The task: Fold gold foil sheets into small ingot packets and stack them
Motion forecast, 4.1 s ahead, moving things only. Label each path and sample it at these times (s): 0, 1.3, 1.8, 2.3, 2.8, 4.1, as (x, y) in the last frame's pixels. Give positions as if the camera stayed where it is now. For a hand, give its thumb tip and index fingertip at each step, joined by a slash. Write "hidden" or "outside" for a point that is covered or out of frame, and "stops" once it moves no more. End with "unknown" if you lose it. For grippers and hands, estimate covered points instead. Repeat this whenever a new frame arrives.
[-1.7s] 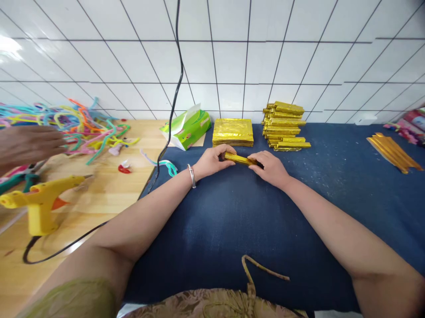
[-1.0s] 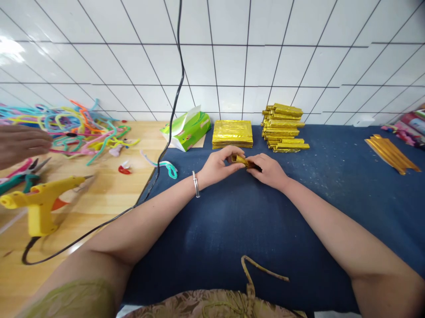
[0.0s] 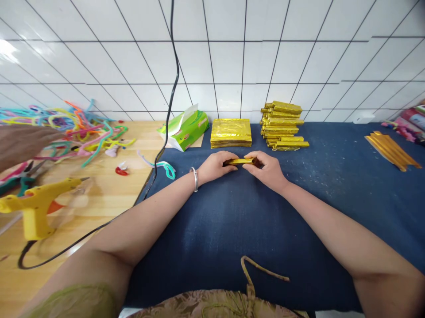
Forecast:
folded gold foil packet: (240, 162) (241, 166) (240, 165) (242, 162) (240, 162) (288, 133)
right hand: (246, 166)/(245, 159) (245, 170)/(242, 165) (245, 170)/(242, 164) (247, 166)/(245, 160) (249, 165)/(246, 160) (303, 138)/(298, 129)

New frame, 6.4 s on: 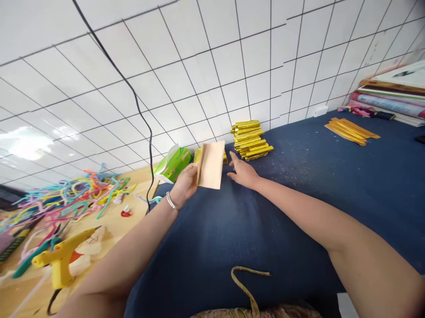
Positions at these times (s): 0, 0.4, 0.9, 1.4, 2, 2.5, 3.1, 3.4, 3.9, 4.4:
gold foil sheet with tan paper back: (211, 164) (216, 183) (209, 184) (209, 189) (206, 187) (208, 187) (208, 188) (208, 189) (205, 186) (202, 183)
left hand: (200, 165)/(202, 167) (205, 175)/(205, 176) (199, 176)/(197, 170) (200, 218)/(210, 193) (195, 188)/(198, 187) (199, 190)/(197, 189) (201, 192)/(199, 193) (199, 192)/(198, 193) (193, 189)/(192, 190) (193, 188)/(193, 188)
right hand: (230, 174)/(229, 153) (233, 170)/(223, 165) (227, 181)/(227, 181) (228, 186)/(226, 187) (220, 182)/(225, 184) (222, 183)/(223, 179) (222, 183)/(223, 180) (223, 183)/(223, 180) (220, 182)/(220, 181) (221, 177)/(221, 179)

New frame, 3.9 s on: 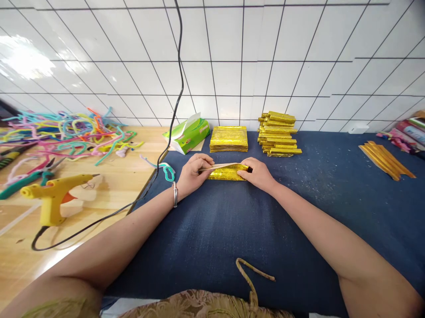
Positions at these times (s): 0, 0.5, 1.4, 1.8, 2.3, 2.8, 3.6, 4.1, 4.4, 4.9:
left hand: (213, 170)/(211, 171) (213, 169)/(212, 169) (209, 167)/(208, 166) (210, 164)/(207, 150) (213, 166)/(215, 158) (211, 165)/(213, 164) (210, 162)/(210, 167) stops
right hand: (240, 172)/(240, 170) (244, 167)/(245, 169) (240, 170)/(238, 164) (243, 167)/(241, 166) (242, 168)/(240, 166) (242, 167)/(241, 165) (241, 168)/(240, 164) (242, 167)/(240, 160) (243, 166)/(242, 165) (243, 165)/(241, 158)

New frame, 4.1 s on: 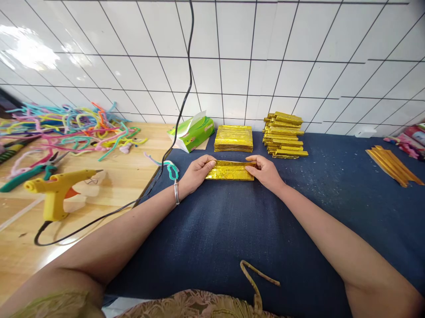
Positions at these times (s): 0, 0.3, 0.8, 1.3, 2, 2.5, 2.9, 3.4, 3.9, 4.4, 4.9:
left hand: (216, 163)/(217, 166) (217, 164)/(217, 166) (218, 167)/(218, 168) (216, 164)/(215, 164) (217, 165)/(217, 167) (218, 166)/(218, 165) (216, 164)/(217, 166) (214, 164)/(218, 161) (212, 164)/(218, 156) (216, 173)/(231, 170) (225, 186)/(235, 174)
right hand: (248, 168)/(246, 161) (249, 167)/(247, 166) (249, 167)/(248, 159) (250, 164)/(253, 170) (251, 163)/(247, 167) (253, 163)/(247, 160) (253, 163)/(248, 160) (252, 164)/(247, 162) (250, 167)/(245, 165) stops

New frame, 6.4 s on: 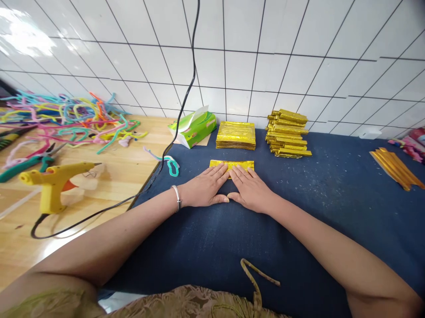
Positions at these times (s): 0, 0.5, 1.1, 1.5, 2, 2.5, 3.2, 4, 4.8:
left hand: (229, 200)/(233, 173) (231, 211)/(233, 178) (230, 208)/(233, 178) (229, 204)/(230, 178) (225, 200)/(215, 187) (226, 196)/(227, 178) (227, 198)/(220, 184) (225, 198)/(211, 190) (220, 174)/(212, 175)
right hand: (229, 195)/(231, 172) (229, 197)/(231, 174) (232, 198)/(232, 176) (232, 197)/(235, 176) (240, 199)/(242, 178) (247, 187)/(252, 183) (238, 195)/(240, 179) (247, 192)/(257, 188) (247, 172)/(251, 171)

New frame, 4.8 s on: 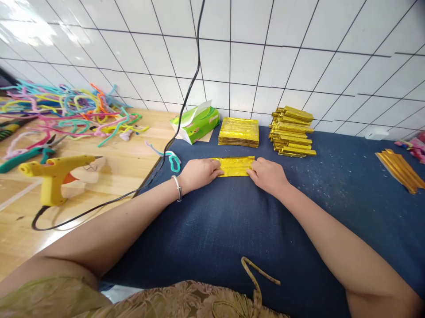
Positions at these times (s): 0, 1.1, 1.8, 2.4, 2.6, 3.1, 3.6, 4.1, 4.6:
left hand: (223, 171)/(214, 172) (224, 172)/(228, 161) (223, 172)/(222, 165) (216, 181)/(221, 181) (215, 182)/(220, 180) (215, 172)/(207, 174) (212, 172)/(206, 172) (214, 182)/(220, 180) (214, 184)/(222, 178)
right hand: (249, 170)/(254, 169) (250, 170)/(247, 155) (251, 172)/(248, 163) (252, 177)/(247, 175) (247, 177)/(246, 178) (243, 170)/(248, 174) (242, 169)/(248, 172) (242, 169)/(252, 172) (242, 169)/(252, 172)

